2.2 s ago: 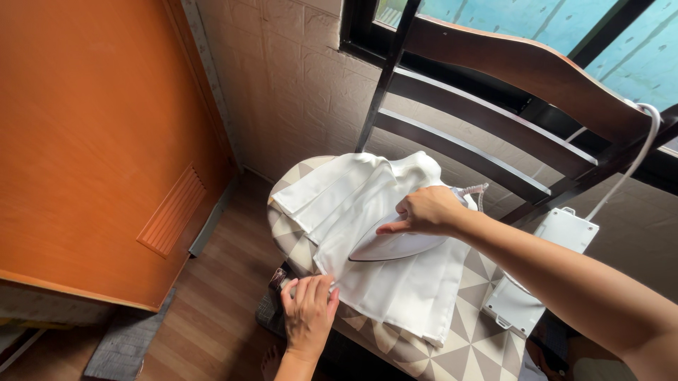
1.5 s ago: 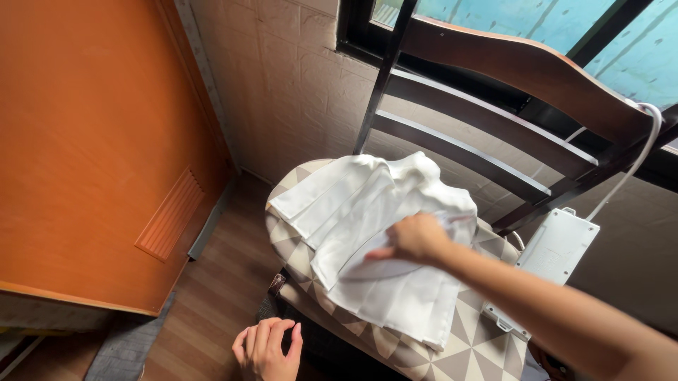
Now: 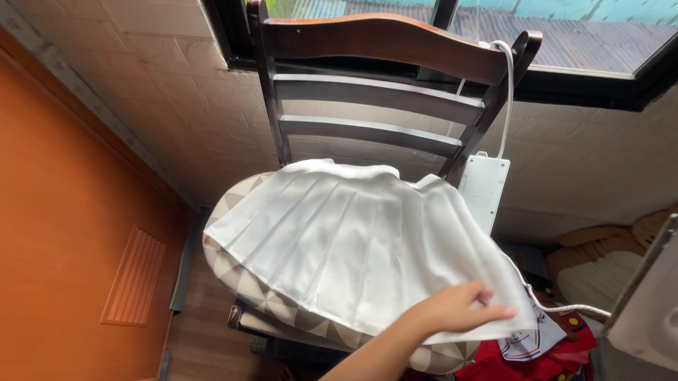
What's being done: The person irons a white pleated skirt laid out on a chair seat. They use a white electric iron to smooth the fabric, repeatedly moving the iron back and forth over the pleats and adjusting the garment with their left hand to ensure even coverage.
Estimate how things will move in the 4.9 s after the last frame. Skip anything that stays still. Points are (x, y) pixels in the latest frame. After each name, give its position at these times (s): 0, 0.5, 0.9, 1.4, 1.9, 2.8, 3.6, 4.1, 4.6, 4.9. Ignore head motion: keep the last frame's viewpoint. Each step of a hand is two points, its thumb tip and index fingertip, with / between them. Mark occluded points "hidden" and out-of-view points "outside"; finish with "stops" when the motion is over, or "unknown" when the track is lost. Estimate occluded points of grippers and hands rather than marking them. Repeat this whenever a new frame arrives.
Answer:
white electric iron: (651, 302) (555, 320) (446, 358) (354, 330) outside (339, 255) (328, 287) (341, 276) (329, 317) (330, 287)
white pleated skirt: (366, 246) (356, 245) (353, 239) (329, 231) (340, 236) stops
left hand: (510, 316)/(489, 298) (294, 291)/(299, 280) (325, 305)/(328, 290) (301, 322)/(314, 295) (326, 303)/(322, 298) (217, 299)/(216, 287) (303, 280)/(294, 274) (295, 304)/(301, 289) (287, 310)/(296, 294) (282, 308)/(296, 294)
right hand: (614, 297)/(607, 294) (581, 335)/(577, 336) (472, 351)/(458, 346) (374, 318)/(366, 317) outside (361, 223)/(353, 232) (339, 255)/(338, 264) (353, 245)/(350, 256) (344, 288)/(340, 297) (335, 262)/(334, 271)

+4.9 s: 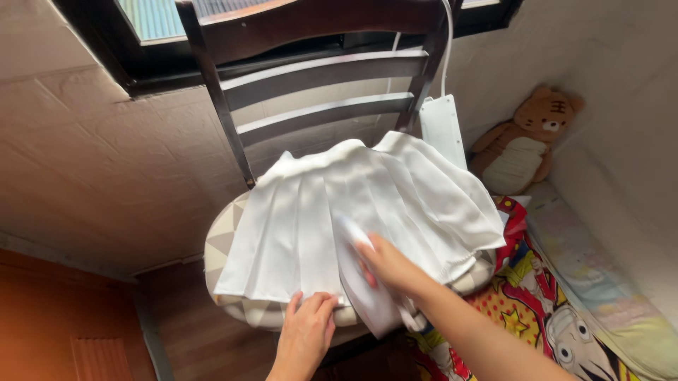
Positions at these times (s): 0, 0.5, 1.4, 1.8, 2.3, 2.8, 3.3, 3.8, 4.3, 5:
white electric iron: (366, 275) (387, 299) (334, 269) (338, 264) (340, 295) (346, 318) (328, 255) (325, 269) (338, 320) (337, 322)
left hand: (330, 320)/(335, 300) (323, 328)/(332, 302) (303, 298)/(278, 293) (303, 292)/(295, 297) (293, 302)/(296, 292) (287, 313)/(295, 289) (312, 317)/(307, 295) (312, 313)/(308, 306) (242, 335)/(237, 325) (260, 305)/(260, 272)
right hand: (360, 251)/(360, 260) (384, 268)/(383, 277) (329, 236)/(329, 246) (331, 228)/(333, 245) (330, 260)/(331, 268) (336, 292)/(339, 300) (318, 222)/(319, 235) (314, 238)/(317, 249) (329, 296)/(327, 293) (324, 293)/(327, 293)

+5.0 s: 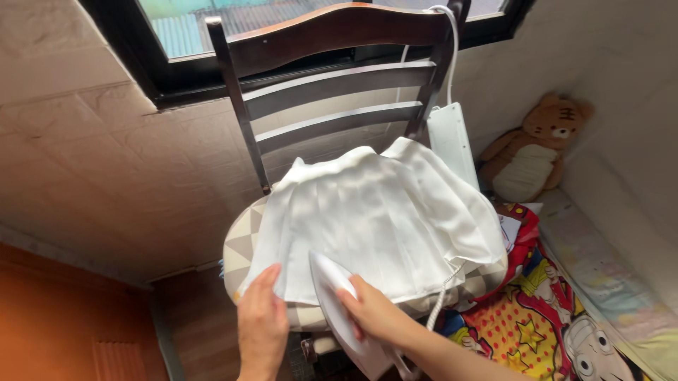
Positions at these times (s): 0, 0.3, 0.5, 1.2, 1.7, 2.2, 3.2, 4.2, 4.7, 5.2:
white electric iron: (350, 315) (384, 284) (373, 268) (351, 226) (354, 272) (349, 256) (357, 276) (370, 255) (559, 265) (533, 278)
left hand: (276, 299)/(276, 267) (323, 308)/(322, 278) (334, 317)/(329, 281) (331, 323)/(334, 294) (314, 324)/(315, 305) (310, 305)/(305, 272) (322, 330)/(317, 300) (323, 323)/(321, 298) (409, 280)/(385, 272) (402, 267)/(395, 270)
right hand: (337, 288)/(339, 289) (383, 260)/(382, 270) (365, 234)/(365, 249) (346, 196)/(345, 211) (347, 235)/(347, 248) (339, 224)/(340, 237) (348, 243)/(347, 254) (366, 224)/(364, 234) (584, 244)/(561, 246) (553, 252)/(529, 260)

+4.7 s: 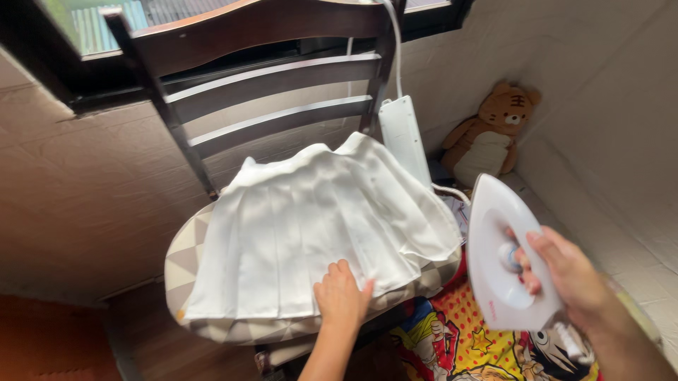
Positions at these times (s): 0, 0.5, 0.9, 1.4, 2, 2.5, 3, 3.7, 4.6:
white electric iron: (511, 257) (486, 272) (486, 267) (448, 267) (371, 264) (359, 245) (348, 232) (378, 271) (399, 280)
left hand: (371, 281)/(346, 275) (363, 268)/(356, 272) (361, 275)/(364, 270) (396, 303)/(373, 271) (301, 337)/(299, 317) (328, 302)/(316, 270) (330, 302)/(316, 271) (325, 300)/(316, 269) (264, 186)/(238, 163)
right hand: (532, 236)/(512, 238) (503, 246)/(483, 254) (495, 243)/(481, 254) (458, 238)/(450, 249) (364, 235)/(363, 244) (348, 211)/(351, 226) (340, 207)/(347, 223) (374, 243)/(374, 257) (395, 263)/(395, 271)

